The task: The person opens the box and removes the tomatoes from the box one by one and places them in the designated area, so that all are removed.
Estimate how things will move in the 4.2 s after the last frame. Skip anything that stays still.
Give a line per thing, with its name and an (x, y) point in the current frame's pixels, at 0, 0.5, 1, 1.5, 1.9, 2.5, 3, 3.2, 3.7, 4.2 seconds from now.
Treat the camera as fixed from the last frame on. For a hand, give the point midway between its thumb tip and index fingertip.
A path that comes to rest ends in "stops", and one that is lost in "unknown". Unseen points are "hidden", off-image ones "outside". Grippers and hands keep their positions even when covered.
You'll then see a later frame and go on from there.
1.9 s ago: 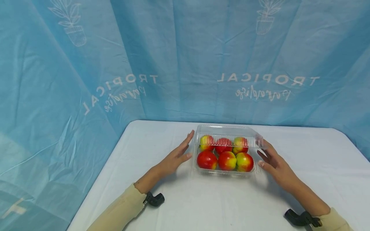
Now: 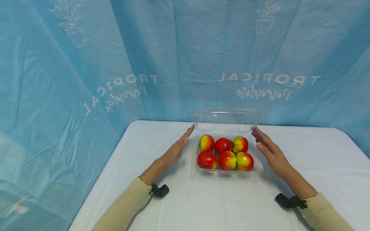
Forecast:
clear plastic clamshell box: (225, 146) (225, 151) (224, 150) (224, 151) (224, 152) stops

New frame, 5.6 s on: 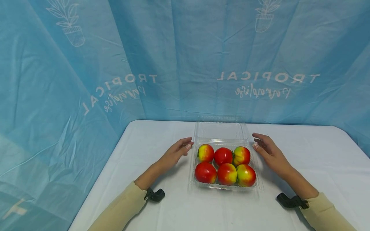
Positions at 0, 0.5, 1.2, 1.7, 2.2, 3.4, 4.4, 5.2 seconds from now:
left hand: (187, 142) (189, 148) (192, 153) stops
right hand: (248, 141) (245, 143) (239, 151) (237, 154) (237, 156) (237, 161) stops

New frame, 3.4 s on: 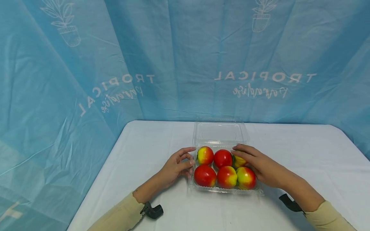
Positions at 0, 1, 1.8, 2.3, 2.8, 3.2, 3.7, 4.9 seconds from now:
red and yellow tomato: (241, 158) (240, 158) (241, 157) (242, 155) (244, 152) (246, 148) (250, 143) (258, 135)
right hand: (235, 161) (234, 160) (237, 159) (238, 156) (241, 152) (244, 148) (248, 144) (256, 136)

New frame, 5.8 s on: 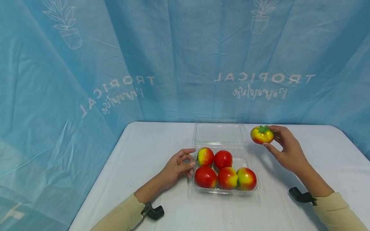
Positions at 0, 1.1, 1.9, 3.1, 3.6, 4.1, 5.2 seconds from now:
red and yellow tomato: (262, 135) (267, 138) (267, 141) stops
right hand: (261, 137) (267, 140) (266, 143) (265, 141) (262, 139) (250, 145) (240, 167)

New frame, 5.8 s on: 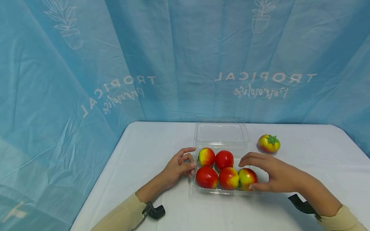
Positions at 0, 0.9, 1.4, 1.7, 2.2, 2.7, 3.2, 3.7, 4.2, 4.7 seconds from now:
red and yellow tomato: (248, 179) (248, 179) (248, 179) (248, 179) (248, 179) (249, 179) (249, 177) (251, 175) (254, 173) (258, 170)
right hand: (239, 178) (241, 180) (241, 180) (241, 180) (241, 181) (242, 180) (243, 178) (245, 176) (246, 173) (249, 170)

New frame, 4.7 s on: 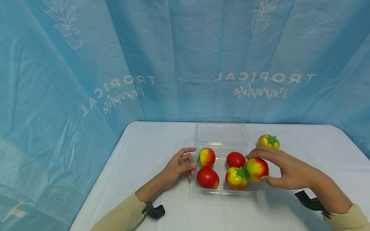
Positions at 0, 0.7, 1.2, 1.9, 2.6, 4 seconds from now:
red and yellow tomato: (257, 169) (260, 167) (261, 166) (264, 165) (267, 166) (282, 150)
right hand: (249, 170) (251, 169) (253, 169) (255, 169) (257, 170) (272, 153)

